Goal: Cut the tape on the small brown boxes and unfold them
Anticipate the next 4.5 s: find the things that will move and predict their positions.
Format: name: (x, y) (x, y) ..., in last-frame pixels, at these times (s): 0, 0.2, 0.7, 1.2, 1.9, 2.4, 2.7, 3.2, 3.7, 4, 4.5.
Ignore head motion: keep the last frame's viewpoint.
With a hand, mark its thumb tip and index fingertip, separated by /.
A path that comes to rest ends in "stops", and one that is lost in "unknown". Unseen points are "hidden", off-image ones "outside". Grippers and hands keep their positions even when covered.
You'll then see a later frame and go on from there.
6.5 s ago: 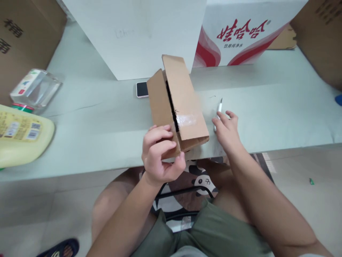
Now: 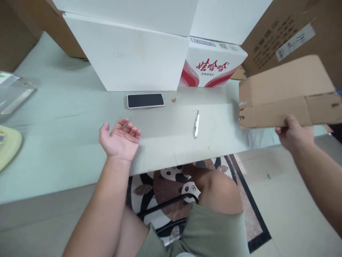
small brown cardboard box: (287, 94) (260, 61) (240, 72) stops
small brown cardboard box: (61, 30) (61, 30) (61, 30) (61, 30) (61, 30) (61, 30) outside (5, 95) (129, 143) (160, 122) (186, 130)
left hand: (105, 123)/(120, 120) (102, 122)/(118, 120) (109, 120)/(125, 120) (113, 121)/(137, 124) (77, 117)/(102, 127) (51, 124)/(58, 126) (49, 128)/(51, 126) outside (87, 116)/(113, 124) (125, 117)/(134, 133) (148, 117)/(144, 114)
right hand: (281, 110)/(287, 116) (254, 97)/(258, 99) (218, 136)/(217, 129) (219, 136)/(218, 128) (219, 138)/(218, 134) (104, 95)/(95, 88) (11, 56)/(2, 49) (84, 97)/(90, 110) (207, 152)/(202, 149) (205, 151)/(202, 140) unknown

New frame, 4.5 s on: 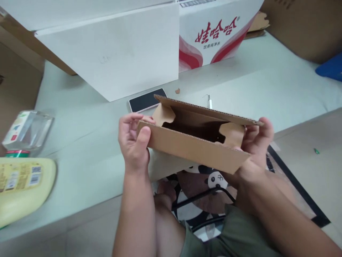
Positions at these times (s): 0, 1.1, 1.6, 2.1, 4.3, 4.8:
small brown cardboard box: (198, 134) (221, 93) (204, 124) (190, 133) (194, 118) (194, 119)
white utility knife: (210, 103) (210, 103) (210, 103) (210, 103) (251, 161) (255, 164)
left hand: (148, 124)/(144, 120) (161, 120)/(175, 125) (181, 138)/(181, 141) (176, 137)/(182, 122) (189, 128)/(192, 114) (189, 129)/(192, 112)

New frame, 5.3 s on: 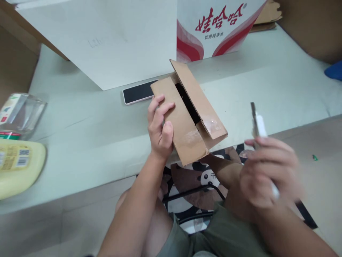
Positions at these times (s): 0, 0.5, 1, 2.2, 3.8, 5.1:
small brown cardboard box: (190, 114) (185, 116) (168, 106) (175, 111) (162, 117) hidden
white utility knife: (229, 132) (228, 115) (217, 121) stops
left hand: (170, 124)/(176, 106) (164, 125)/(169, 107) (122, 109)/(145, 103) (134, 109)/(145, 108) (116, 110)/(120, 106) (115, 105)/(128, 110)

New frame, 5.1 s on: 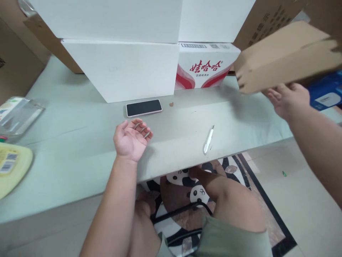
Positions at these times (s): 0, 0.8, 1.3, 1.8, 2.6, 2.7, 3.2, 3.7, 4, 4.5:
small brown cardboard box: (55, 46) (55, 46) (55, 46) (55, 46) (56, 55) (55, 53) (39, 53) (58, 55) (19, 83) (138, 143)
left hand: (127, 118)/(137, 122) (90, 126)/(101, 130) (46, 141)/(56, 142) (51, 142)/(55, 148) (45, 140)/(51, 141) (43, 143)/(50, 145) (42, 146)/(48, 147) (42, 140)/(46, 143) (18, 158)/(23, 161) (57, 136)/(82, 125)

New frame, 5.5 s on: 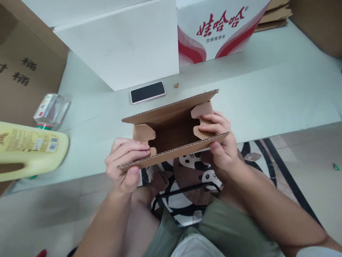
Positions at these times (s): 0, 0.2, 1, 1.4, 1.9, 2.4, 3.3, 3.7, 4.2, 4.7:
small brown cardboard box: (174, 131) (168, 129) (160, 136) (162, 133) (151, 117) (152, 109) (160, 115) (156, 106) (155, 107) (169, 100)
white utility knife: (192, 122) (192, 122) (192, 122) (192, 122) (192, 122) (192, 122) (192, 122) (206, 120) (235, 114) hidden
right hand: (209, 143)/(198, 130) (207, 137)/(207, 118) (205, 136)/(200, 117) (214, 136)/(215, 105) (196, 126)/(188, 114) (183, 148)/(180, 120) (202, 130)/(198, 122) (199, 127)/(200, 124) (218, 130)/(223, 107) unknown

